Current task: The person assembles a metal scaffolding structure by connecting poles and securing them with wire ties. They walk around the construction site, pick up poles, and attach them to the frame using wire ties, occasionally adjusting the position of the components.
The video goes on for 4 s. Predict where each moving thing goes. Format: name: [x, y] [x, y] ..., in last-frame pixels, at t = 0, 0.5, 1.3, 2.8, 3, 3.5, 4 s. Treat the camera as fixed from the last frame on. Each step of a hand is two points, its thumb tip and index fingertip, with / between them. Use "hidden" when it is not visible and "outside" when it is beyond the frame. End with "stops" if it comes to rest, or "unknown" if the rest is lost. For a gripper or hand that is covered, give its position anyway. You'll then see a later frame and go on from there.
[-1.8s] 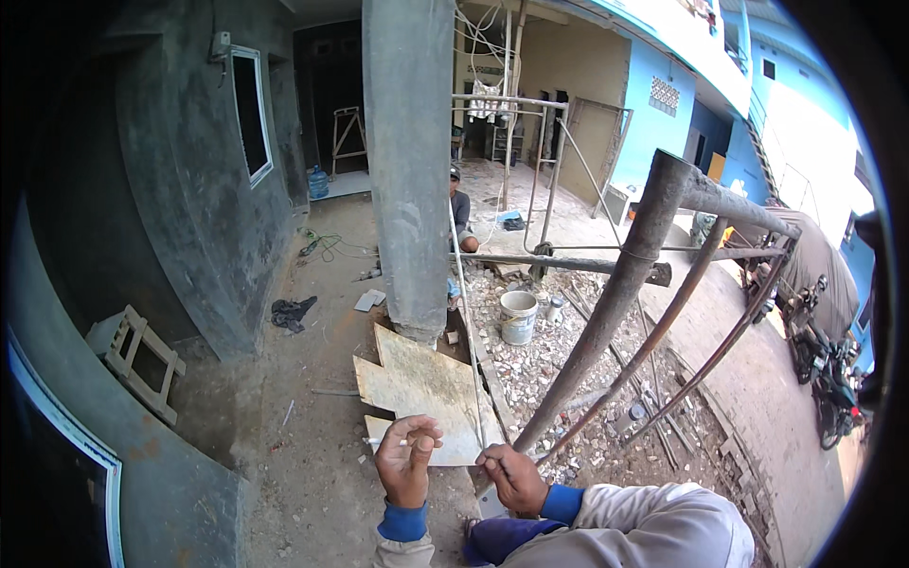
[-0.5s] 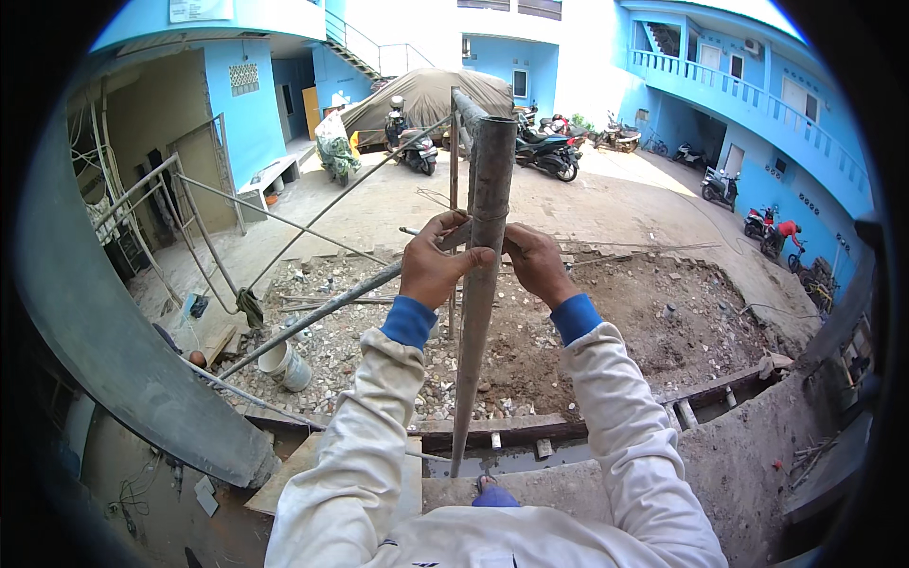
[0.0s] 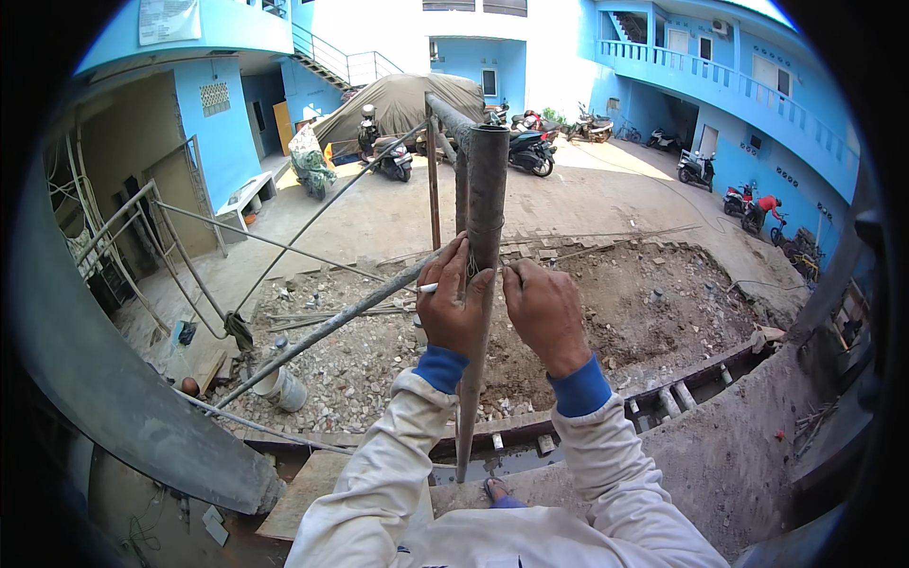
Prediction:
white cigarette: [428, 288] [441, 300] [425, 292] [390, 240] [390, 241] [378, 239] hidden
gray X-shaped cross brace: [213, 410] [214, 398] [220, 390] [225, 405] [226, 405] [225, 407] hidden
thin wire tie: [479, 270] [481, 274] [482, 288] [468, 261] [475, 257] [450, 250] [351, 271]
left hand: [484, 272]/[459, 242] [488, 265]/[464, 247] [496, 271]/[467, 247] [458, 255]/[449, 235] [456, 255]/[447, 236] [440, 250]/[435, 232] [330, 250]/[330, 238]
right hand: [506, 270]/[516, 281] [484, 286]/[503, 280] [507, 278]/[511, 273] [487, 259]/[484, 282] [495, 272]/[506, 275] [482, 249]/[471, 275] [465, 422]/[469, 427]

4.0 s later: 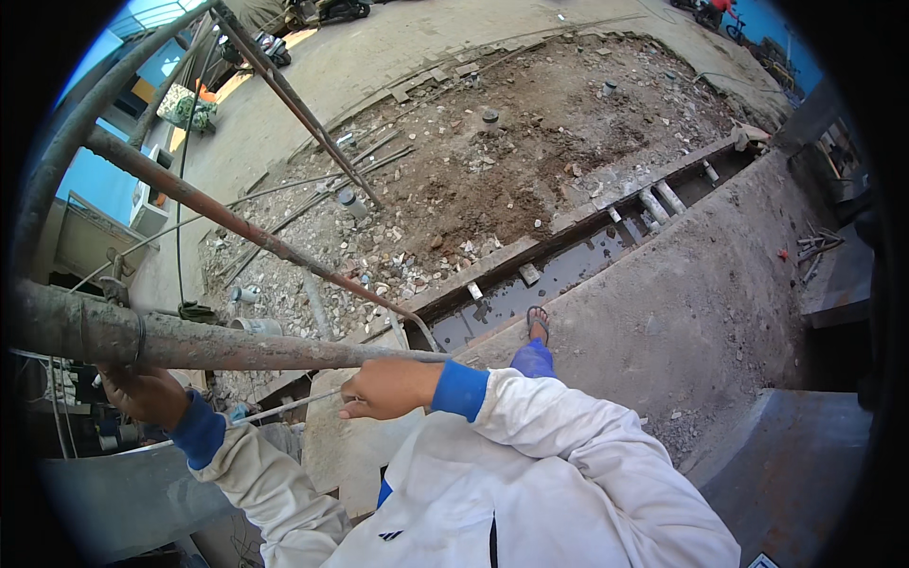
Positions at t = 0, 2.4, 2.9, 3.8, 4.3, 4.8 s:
white cigarette: hidden hidden hidden [460, 228] [365, 187] hidden
left hand: [102, 361]/[106, 326] [458, 455]/[470, 479] [468, 226]/[474, 232] [451, 219]/[453, 231] [367, 165]/[358, 173] [371, 165]/[366, 171]
right hand: [347, 411]/[364, 400] [446, 171]/[451, 170] [401, 209]/[406, 208] [385, 191]/[386, 188] [361, 168]/[362, 165] [362, 141]/[352, 140]

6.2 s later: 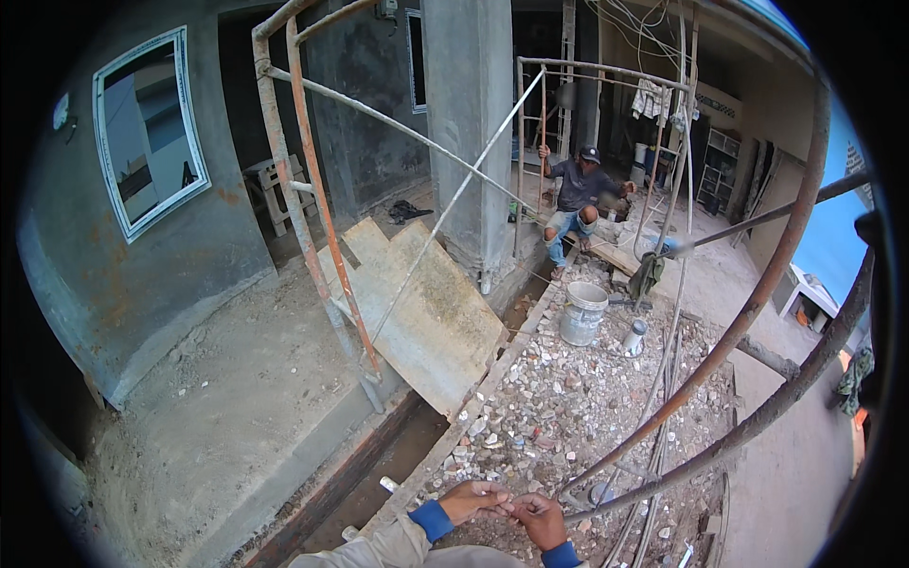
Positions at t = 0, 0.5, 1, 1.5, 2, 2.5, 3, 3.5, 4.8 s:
thin wire tie: [508, 504] [471, 486] [405, 475] [411, 468] [412, 464] [488, 439] [482, 454] [413, 453] [323, 412]
left hand: [501, 494]/[508, 497] [467, 483]/[472, 484] [340, 406]/[341, 408] [346, 370]/[339, 378] [341, 367]/[340, 367] [411, 409]/[411, 413] [474, 447]/[482, 451] [383, 423]/[389, 423] [318, 386]/[320, 387]
right hand: [511, 509]/[511, 505] [472, 490]/[467, 492] [488, 536]/[484, 530] [484, 546]/[475, 567] [491, 544]/[482, 548] [585, 452]/[577, 453] [486, 457]/[484, 456] [443, 479]/[440, 490] [327, 434]/[322, 443]

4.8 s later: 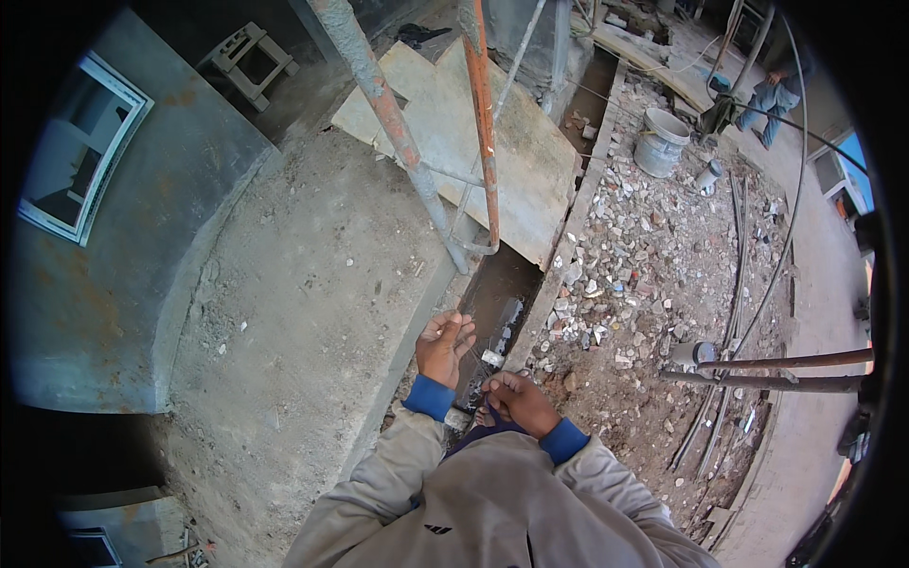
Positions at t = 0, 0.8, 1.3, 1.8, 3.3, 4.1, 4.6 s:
thin wire tie: [474, 352] [435, 276] [450, 227] [447, 243] stops
left hand: [455, 317]/[456, 315] [373, 240]/[367, 239] [431, 218]/[438, 207] [448, 236]/[451, 232] stops
right hand: [492, 384]/[485, 395] [487, 310]/[483, 306] [463, 247]/[465, 249] [449, 248]/[453, 246] [447, 236]/[442, 248] stops

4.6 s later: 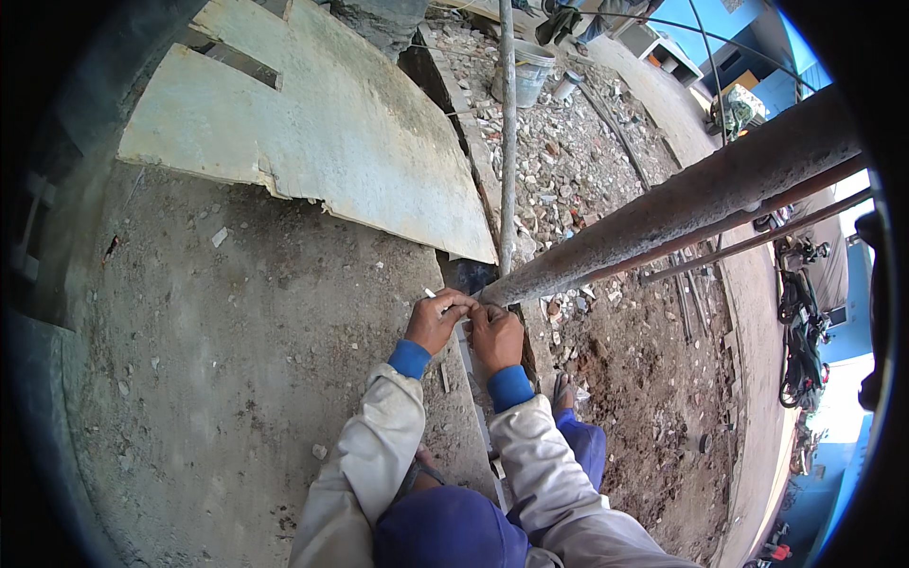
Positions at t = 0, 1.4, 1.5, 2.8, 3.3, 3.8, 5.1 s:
white cigarette: [429, 294] [414, 300] [414, 290] [351, 351] [345, 345] hidden hidden
thin wire tie: [476, 304] [466, 305] [469, 305] [475, 304] [475, 309] [454, 306] hidden
left hand: [464, 309]/[470, 304] [457, 300]/[460, 306] [461, 299]/[460, 304] [385, 333]/[382, 333] [380, 330]/[377, 327] [451, 203]/[450, 184] unknown
right hand: [477, 304]/[473, 322] [481, 311]/[471, 307] [475, 306]/[471, 303] [478, 305]/[468, 299] [466, 306]/[468, 314] [455, 308]/[435, 314] [752, 352]/[744, 355]

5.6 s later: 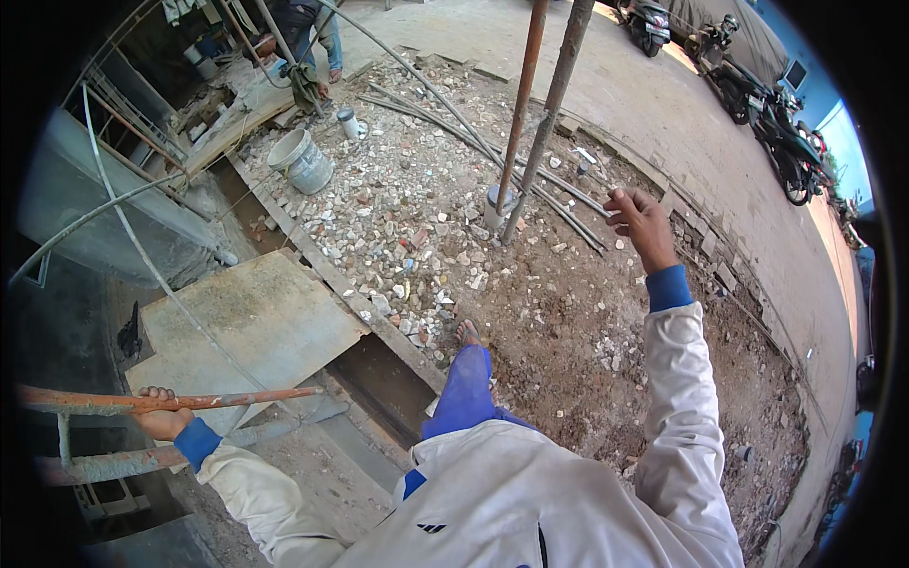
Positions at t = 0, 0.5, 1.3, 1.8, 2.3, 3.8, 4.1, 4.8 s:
rusty orange scaffolding frame: [142, 403] [200, 255] [248, 109] [240, 28] [166, 182] outside stops
gray X-shaped cross brace: [115, 200] [115, 200] [120, 192] [119, 187] [133, 221] hidden hidden [152, 128]
left hand: [129, 402]/[145, 392] [138, 436]/[146, 430] [142, 447]/[151, 440] [146, 458]/[155, 437] [148, 462]/[155, 439] [508, 233]/[501, 231] [539, 245]/[531, 248] [585, 177]/[564, 179]
right hand: [618, 189]/[609, 198] outside outside outside outside [590, 132]/[584, 118] [675, 275]/[673, 277] [649, 186]/[643, 186]

